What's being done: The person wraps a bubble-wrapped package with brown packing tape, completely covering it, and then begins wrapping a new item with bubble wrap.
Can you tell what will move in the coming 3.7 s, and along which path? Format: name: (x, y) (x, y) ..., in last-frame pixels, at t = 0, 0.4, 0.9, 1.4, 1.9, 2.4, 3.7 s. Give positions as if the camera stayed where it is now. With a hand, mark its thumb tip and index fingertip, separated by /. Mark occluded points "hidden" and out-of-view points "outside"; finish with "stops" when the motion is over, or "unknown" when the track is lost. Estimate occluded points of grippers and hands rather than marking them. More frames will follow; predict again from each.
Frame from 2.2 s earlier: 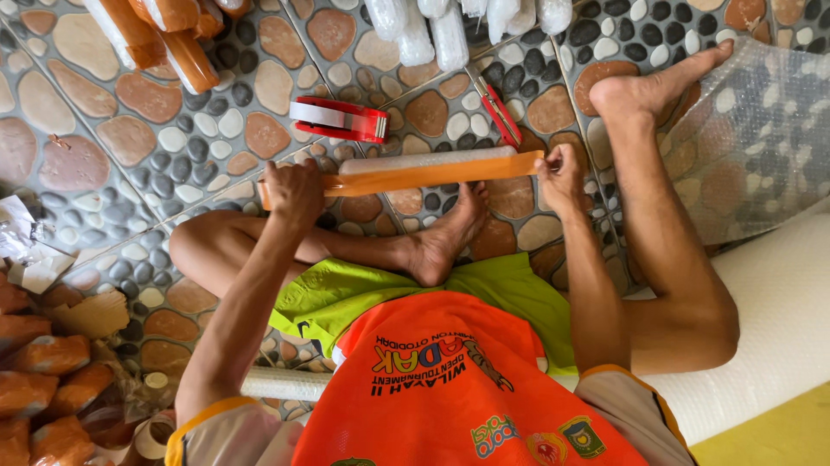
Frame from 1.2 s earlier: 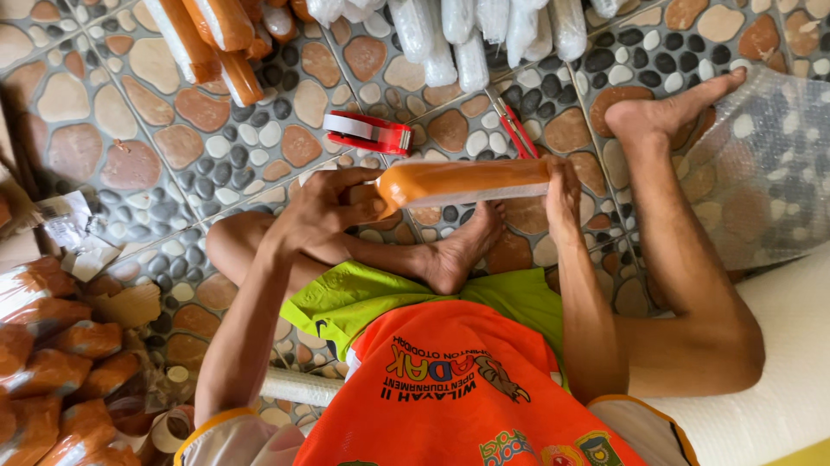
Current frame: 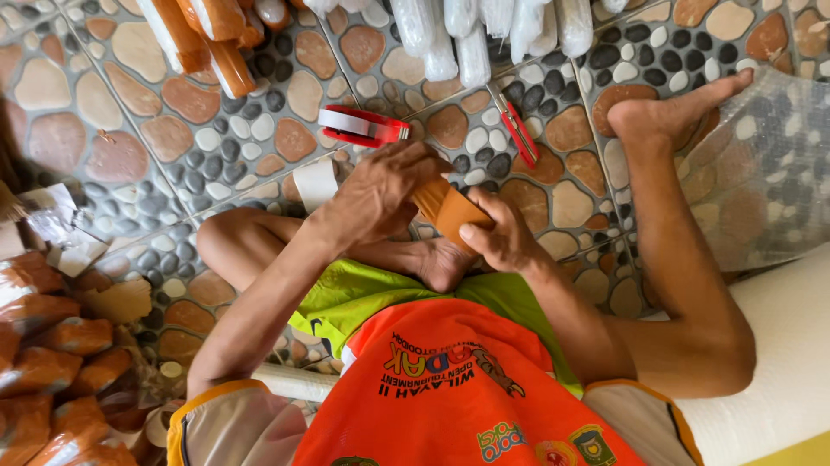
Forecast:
bubble-wrapped long package with brown tape: (431, 197) (382, 174) (355, 168) (369, 196) (338, 206) (285, 206) (152, 64)
brown packing tape roll: (463, 217) hidden hidden hidden (496, 183) (496, 183) (504, 172)
red utility knife: (515, 128) (515, 128) (515, 128) (515, 128) (523, 111) (472, 186) (561, 141)
red tape dispenser: (364, 127) (364, 127) (364, 127) (364, 127) (364, 127) (364, 127) (280, 136)
left hand: (408, 207)/(443, 179) (305, 173)/(307, 138) (408, 201)/(414, 165) (480, 195)/(493, 167) (448, 224)/(458, 198) (388, 196)/(408, 181) (276, 135)/(270, 124)
right hand: (457, 238)/(462, 221) (459, 211)/(481, 203) (431, 196)/(458, 193) (492, 191)/(497, 188) (522, 137)/(529, 119) (489, 222)/(473, 189) (488, 194)/(517, 190)

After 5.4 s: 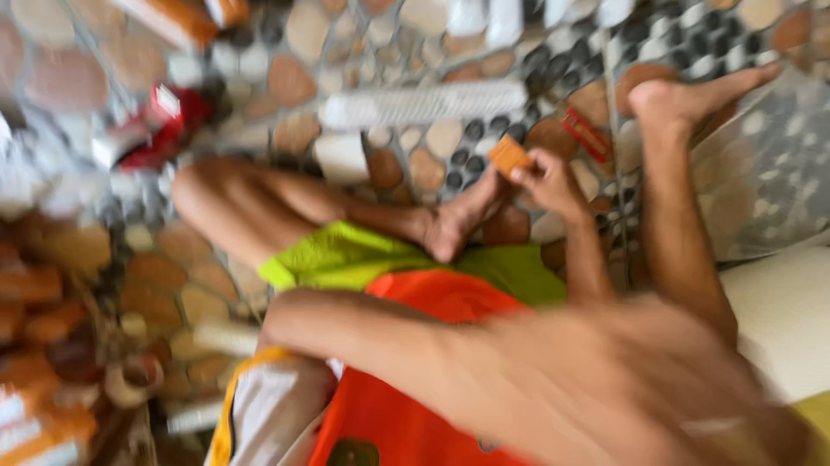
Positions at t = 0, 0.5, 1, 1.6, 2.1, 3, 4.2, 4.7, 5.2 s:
bubble-wrapped long package with brown tape: (423, 105) (423, 105) (423, 105) (423, 105) (418, 93) (394, 77) (381, 116) (387, 140) (318, 131)
brown packing tape roll: (510, 158) (538, 128) (448, 176) (425, 195) (274, 90) (327, 47) hidden hidden (498, 164)
red utility knife: (581, 132) (581, 132) (581, 132) (581, 132) (581, 132) (581, 132) (581, 132) (581, 132) (556, 139)
left hand: (498, 260)/(634, 182) (477, 253)/(469, 192) (445, 229)/(434, 217) (404, 228)/(402, 220) (313, 105)/(295, 84) (285, 35)/(290, 23) (296, 127)/(286, 67) (475, 161)/(504, 126) (427, 186)/(446, 176)
right hand: (669, 111)/(635, 121) (529, 153)/(542, 151) (457, 207)/(469, 200) (457, 186)/(459, 183) (528, 71)/(530, 78) (460, 99)/(461, 107) (806, 57)/(740, 81) (656, 120)/(644, 108) (551, 157)/(551, 146)

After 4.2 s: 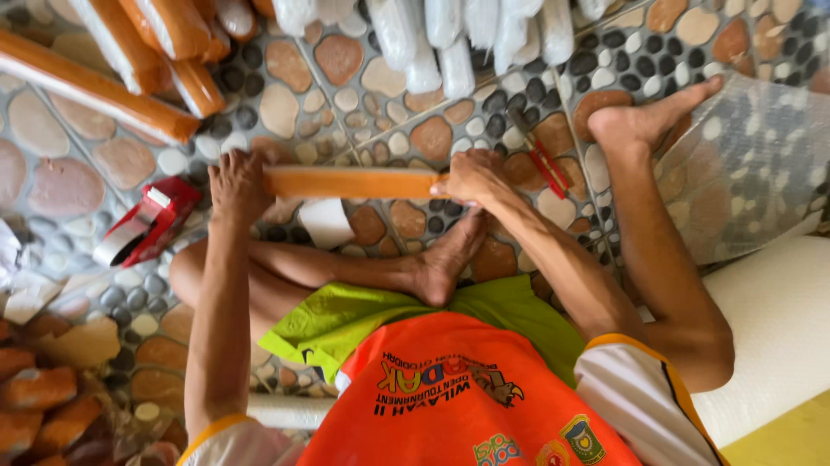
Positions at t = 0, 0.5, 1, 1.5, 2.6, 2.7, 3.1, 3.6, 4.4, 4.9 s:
bubble-wrapped long package with brown tape: (357, 183) (365, 205) (305, 202) (106, 264) (44, 31) stops
bubble-wrapped long package with brown tape: hidden hidden hidden hidden outside (338, 9) (397, 163) stops
brown packing tape roll: hidden hidden (471, 211) (471, 211) (471, 211) (471, 211) (471, 211) (491, 190) (420, 230) (330, 246)
red utility knife: (539, 155) (539, 155) (519, 181) (467, 164) (553, 143) stops
left hand: (282, 202)/(266, 151) (451, 209)/(471, 176) (411, 237)/(427, 225) (296, 228)/(295, 218) (261, 171)/(258, 155) (251, 159)/(242, 138) (326, 166)/(314, 151) (376, 196)/(354, 182) (433, 268)/(426, 263) (362, 258)/(363, 262)
right hand: (720, 91)/(678, 108) (602, 159)/(595, 144) (520, 197)/(520, 185) (472, 180)/(469, 173) (330, 38)/(343, 34) (436, 107)/(430, 107) (732, 108)/(681, 119) (482, 208)/(488, 204) (440, 256)/(446, 200) (465, 200)/(466, 196)

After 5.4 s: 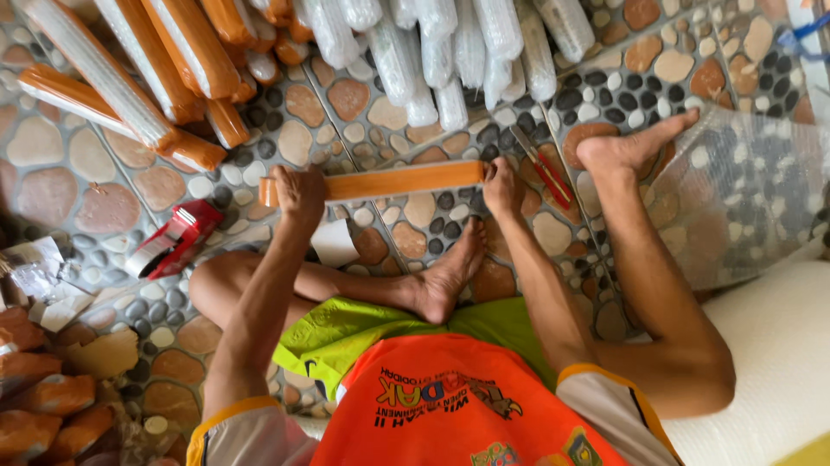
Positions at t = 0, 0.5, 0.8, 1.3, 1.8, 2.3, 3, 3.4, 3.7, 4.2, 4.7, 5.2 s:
bubble-wrapped long package with brown tape: (396, 183) (406, 188) (391, 191) (402, 183) (337, 201) (329, 214) (348, 241) (316, 263) (321, 246) (116, 248) (98, 43) (90, 41)
brown packing tape roll: (275, 190) (288, 204) (342, 227) hidden hidden hidden hidden (469, 235) (469, 235) (469, 235) (460, 227) (511, 199)
red utility knife: (543, 170) (543, 170) (543, 170) (543, 170) (543, 170) (543, 170) (543, 170) (533, 181) (500, 237) (502, 170) (553, 195) (553, 195)
left hand: (316, 187)/(310, 183) (323, 206)/(322, 195) (339, 218)/(323, 181) (385, 249)/(417, 190) (287, 190)/(301, 162) (308, 231)/(303, 189) (452, 240)/(464, 216) (419, 255)/(430, 251) (421, 252)/(428, 242) (281, 210)/(282, 187) (220, 135)/(203, 92) (327, 32)/(319, 48)
right hand: (485, 167)/(488, 162) (466, 183)/(490, 167) (706, 142)/(660, 159) (709, 135)/(659, 158) (695, 131)/(655, 153) (680, 133)/(652, 145) (466, 229)/(467, 218) (696, 130)/(660, 145) (707, 122)/(669, 136) (696, 129)/(660, 153) (691, 116)/(651, 141) (691, 118)/(646, 152)

